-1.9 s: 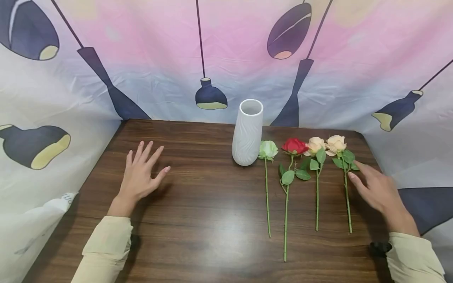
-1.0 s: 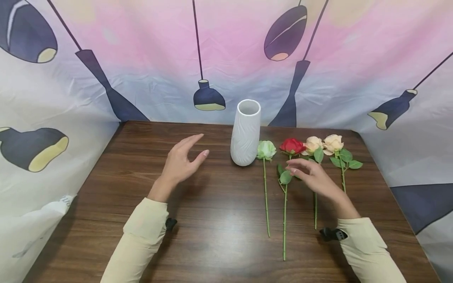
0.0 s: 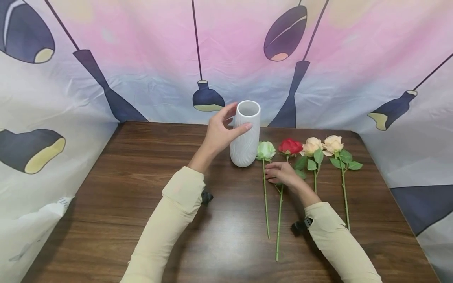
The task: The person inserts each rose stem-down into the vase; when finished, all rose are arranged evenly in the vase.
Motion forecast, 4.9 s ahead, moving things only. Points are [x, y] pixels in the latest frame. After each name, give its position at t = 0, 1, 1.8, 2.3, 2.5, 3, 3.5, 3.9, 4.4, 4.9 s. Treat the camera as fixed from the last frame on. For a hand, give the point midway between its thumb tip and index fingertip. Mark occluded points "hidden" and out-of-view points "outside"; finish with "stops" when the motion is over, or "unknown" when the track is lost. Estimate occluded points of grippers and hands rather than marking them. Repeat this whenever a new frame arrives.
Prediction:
pale green rose: [265, 175] [265, 175] [268, 164] [276, 150] [280, 143] [291, 122] [303, 104] [315, 89] [326, 78] [331, 68]
right hand: [260, 169] [257, 169] [261, 160] [272, 141] [276, 133] [289, 111] [305, 93] [318, 78] [329, 66] [336, 56]

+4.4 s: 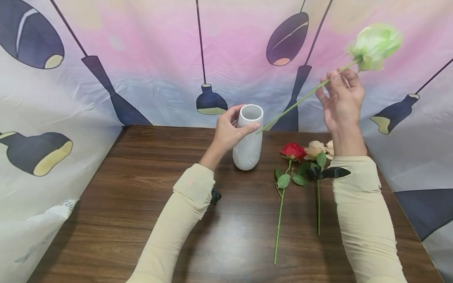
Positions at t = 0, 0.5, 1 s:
pale green rose: [327, 82] [332, 72] [333, 67]
right hand: [331, 70] [337, 61] [336, 56]

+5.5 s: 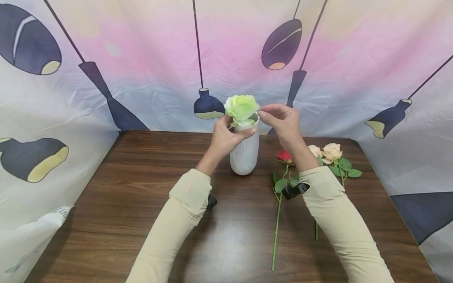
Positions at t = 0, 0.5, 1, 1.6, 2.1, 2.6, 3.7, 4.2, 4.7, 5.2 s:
red rose: [281, 195] [281, 195] [281, 195] [281, 195] [281, 195] [281, 195] [286, 196] [285, 192] [283, 179] [284, 166]
right hand: [256, 111] [258, 113] [267, 129] [278, 149] [283, 167] [278, 190] [278, 193] [275, 189] [273, 173] [277, 160]

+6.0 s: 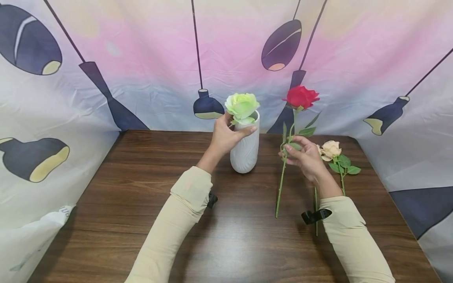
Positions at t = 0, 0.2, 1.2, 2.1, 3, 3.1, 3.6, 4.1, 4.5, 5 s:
red rose: [287, 150] [288, 149] [291, 141] [303, 124] [330, 102] [334, 99] [348, 86] [359, 72] [356, 70] [347, 67]
right hand: [281, 144] [283, 142] [287, 136] [300, 121] [330, 98] [333, 96] [351, 82] [366, 64] [361, 64] [345, 66]

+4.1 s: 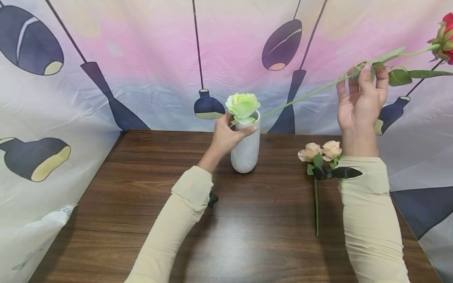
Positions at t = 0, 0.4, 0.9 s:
red rose: [360, 72] [356, 69] [347, 67]
right hand: [366, 64] [361, 63] [345, 66]

